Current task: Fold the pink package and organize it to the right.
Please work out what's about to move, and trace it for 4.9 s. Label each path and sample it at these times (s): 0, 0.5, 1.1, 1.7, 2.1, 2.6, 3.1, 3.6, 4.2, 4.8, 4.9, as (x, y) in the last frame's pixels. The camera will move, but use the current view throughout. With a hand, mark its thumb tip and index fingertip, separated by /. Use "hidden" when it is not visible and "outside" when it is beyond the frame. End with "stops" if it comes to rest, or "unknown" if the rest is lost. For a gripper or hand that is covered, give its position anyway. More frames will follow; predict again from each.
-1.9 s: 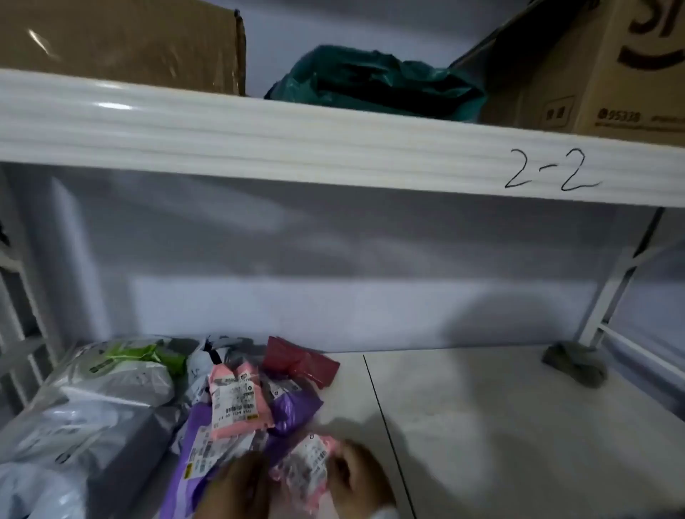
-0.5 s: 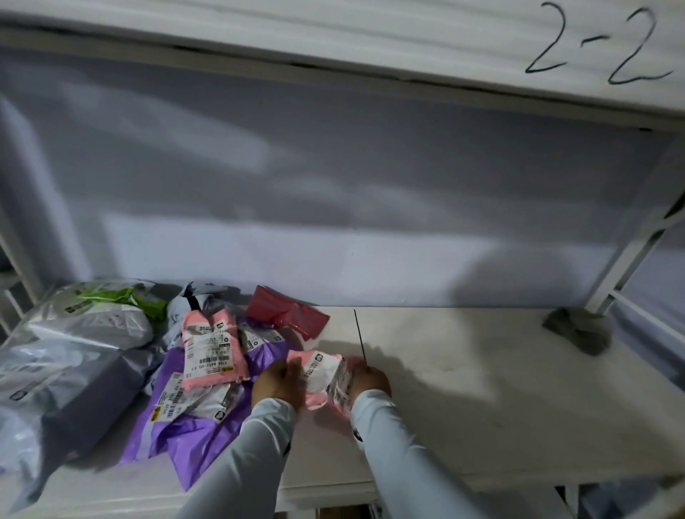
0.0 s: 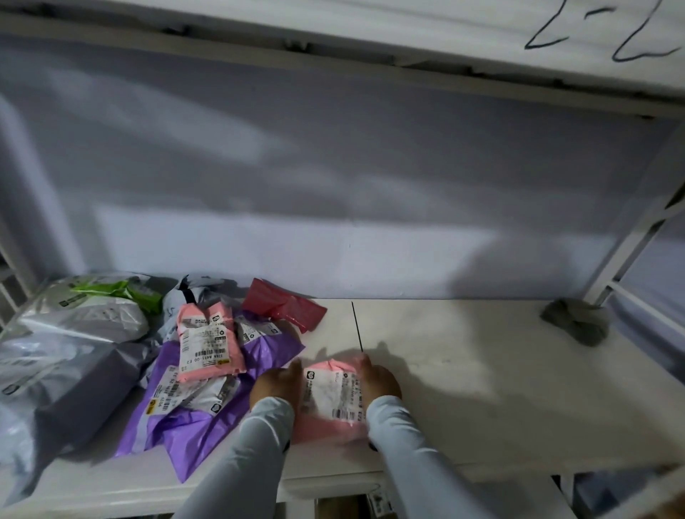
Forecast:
pink package with white label: (330, 400) (343, 415) (339, 417) (337, 416) (356, 414) (364, 409) (360, 408) (336, 412) (340, 417) (357, 403) (361, 401)
left hand: (303, 367)/(296, 361) (319, 397)/(310, 371) (342, 416)/(333, 374) (329, 406)/(320, 371) (328, 416)/(307, 374) (332, 423)/(308, 374) (324, 405)/(309, 373) stops
right hand: (362, 354)/(357, 383) (376, 378)/(381, 378) (334, 418)/(326, 413) (350, 403)/(346, 367) (328, 382)/(334, 359) (307, 397)/(302, 371) (328, 393)/(326, 370) (341, 390)/(340, 364) (357, 395)/(354, 364) (361, 389)/(368, 374) (364, 382)/(366, 373)

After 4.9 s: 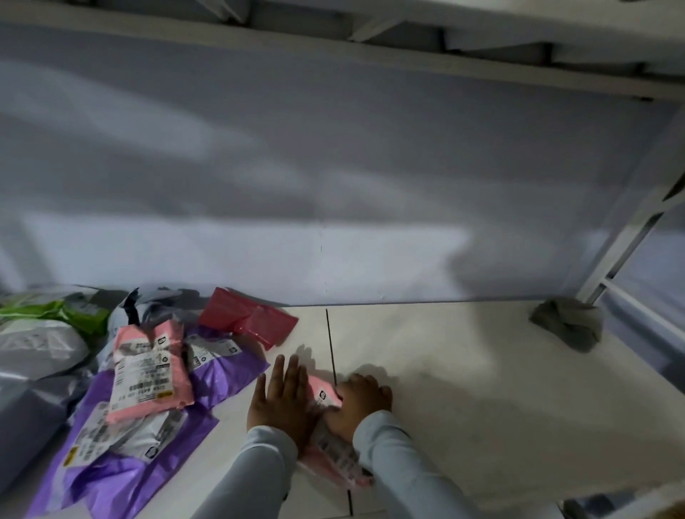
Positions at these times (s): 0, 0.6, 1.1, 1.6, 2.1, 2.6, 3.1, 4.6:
pink package with white label: (326, 430) (371, 356) (369, 358) (377, 360) stops
pink package with white label: (148, 371) (148, 371) (148, 371) (155, 365) (198, 357) (296, 396) (303, 422) (305, 436)
left hand: (327, 387)/(295, 366) (384, 383)/(371, 353) (341, 378)/(336, 349) (136, 363)/(117, 367) (181, 348)/(179, 349) (255, 382)/(256, 388) (257, 381)/(265, 404) (302, 421)/(289, 388)
right hand: (331, 406)/(336, 393) (382, 365)/(375, 356) (367, 362)/(368, 335) (187, 373)/(197, 383) (229, 351)/(229, 362) (349, 379)/(334, 394) (362, 385)/(359, 404) (313, 414)/(321, 381)

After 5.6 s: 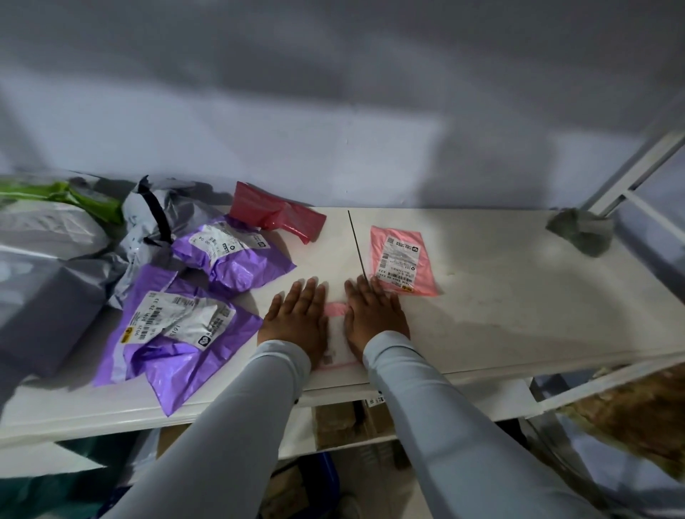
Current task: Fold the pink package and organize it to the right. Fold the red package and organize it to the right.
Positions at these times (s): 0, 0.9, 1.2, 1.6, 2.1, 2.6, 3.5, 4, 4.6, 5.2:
pink package with white label: (336, 333) (334, 326) (327, 323) (327, 334) (331, 330) (387, 259) (398, 253) (398, 256) (404, 249) (402, 261)
left hand: (324, 311)/(321, 276) (308, 307)/(287, 280) (310, 308)/(286, 281) (295, 311)/(285, 280) (310, 301)/(307, 286) (371, 255)/(366, 275) (396, 257)/(387, 232) (391, 255)/(382, 234) (372, 272)/(355, 245) (275, 293)/(269, 260)
right hand: (349, 308)/(349, 277) (315, 305)/(324, 277) (315, 308)/(312, 281) (339, 308)/(336, 286) (335, 310)/(346, 300) (409, 240)/(407, 256) (398, 250)/(400, 231) (396, 252)/(391, 233) (381, 250)/(388, 231) (309, 259)/(284, 247)

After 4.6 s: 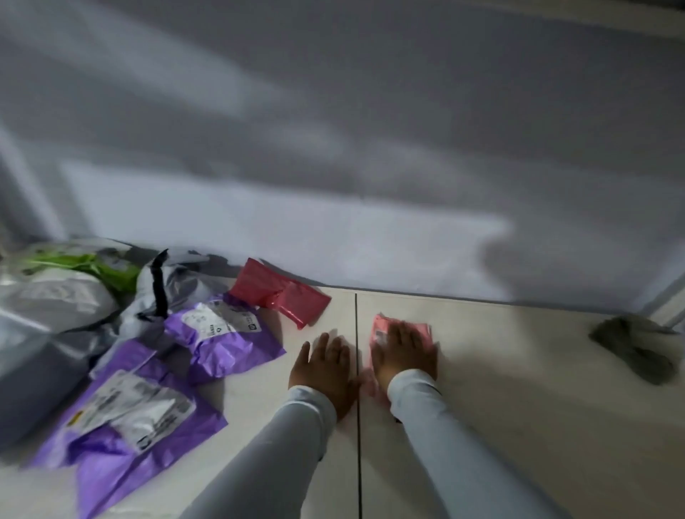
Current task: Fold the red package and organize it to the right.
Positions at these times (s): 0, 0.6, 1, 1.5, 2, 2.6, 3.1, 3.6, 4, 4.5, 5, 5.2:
pink package with white label: (398, 348) (362, 393) stops
red package: (279, 293) (273, 290) (276, 315) (328, 406) (316, 406) (314, 431) (312, 435) (307, 438) (303, 439) (316, 447) (396, 345) (397, 360)
left hand: (358, 371)/(346, 336) (244, 387)/(248, 347) (241, 381)/(247, 349) (282, 364)/(286, 369) (255, 379)/(260, 391) (309, 435)/(314, 383) (312, 426)/(313, 380) (310, 424)/(304, 376) (291, 418)/(283, 374) (289, 417)/(270, 372) (294, 426)/(268, 405) (297, 421)/(269, 398)
right hand: (375, 345)/(387, 322) (292, 349)/(272, 331) (293, 338)/(295, 323) (363, 406)/(373, 375) (382, 410)/(379, 429) (303, 446)/(300, 421) (308, 438)/(317, 386) (312, 438)/(321, 386) (319, 428)/(340, 387) (362, 416)/(373, 416) (448, 361)/(420, 377) (440, 390)/(430, 394)

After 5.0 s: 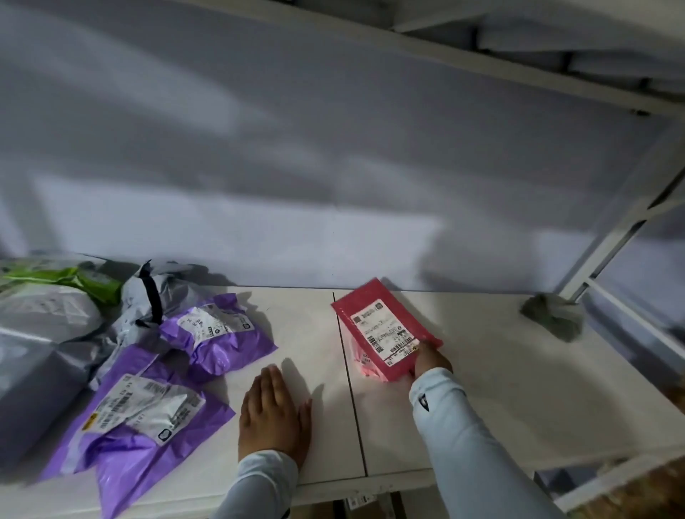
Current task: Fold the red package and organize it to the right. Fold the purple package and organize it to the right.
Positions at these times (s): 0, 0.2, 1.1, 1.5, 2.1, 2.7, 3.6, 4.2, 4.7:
red package: (384, 329) (385, 342) (378, 345) (391, 342) stops
large purple package: (137, 426) (137, 426) (137, 426) (137, 426) (189, 413) (297, 421) (306, 422) stops
left hand: (306, 404)/(275, 394) (309, 399)/(276, 387) (312, 412)/(287, 404) (211, 391)/(211, 373) (134, 387)/(137, 413) (235, 386)/(230, 398) (302, 412)/(295, 390) (303, 397)/(296, 363) (305, 390)/(291, 359)
right hand: (426, 338)/(405, 354) (421, 363)/(414, 369) (366, 342)/(372, 321) (279, 365)/(274, 359) (232, 370)/(228, 387) (347, 367)/(348, 369) (305, 402)/(302, 380) (305, 398)/(304, 374) (309, 401)/(316, 378)

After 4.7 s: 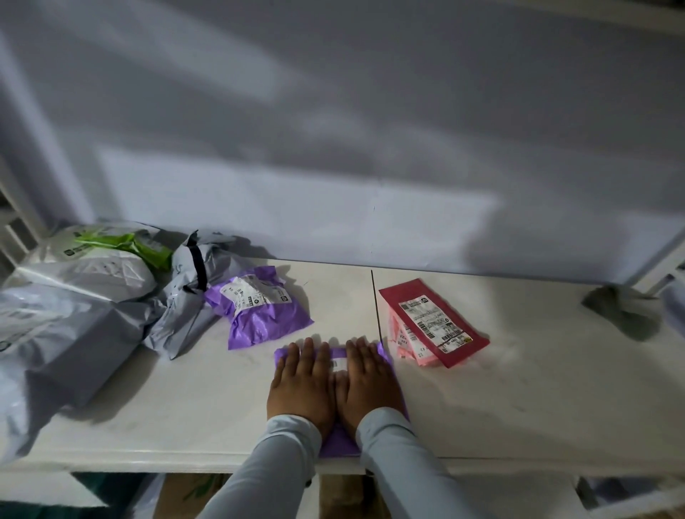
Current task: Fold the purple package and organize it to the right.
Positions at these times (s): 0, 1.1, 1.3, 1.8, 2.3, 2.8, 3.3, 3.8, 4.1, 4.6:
large purple package: (337, 398) (327, 400) (326, 399) (327, 398) (334, 400) (336, 402) (335, 404) (329, 411) (352, 407) (437, 322)
left hand: (338, 365)/(325, 333) (302, 366)/(296, 337) (303, 368)/(297, 337) (304, 370)/(295, 338) (282, 368)/(292, 332) (275, 364)/(292, 335) (278, 364)/(293, 334) (264, 368)/(287, 335) (265, 387)/(278, 376) (270, 390)/(287, 376)
right hand: (342, 376)/(350, 354) (323, 390)/(329, 375) (320, 390)/(323, 374) (307, 373)/(321, 340) (279, 394)/(298, 376) (295, 389)/(304, 364) (342, 373)/(373, 346) (356, 372)/(385, 362) (383, 348)/(380, 349) (479, 313)/(477, 331)

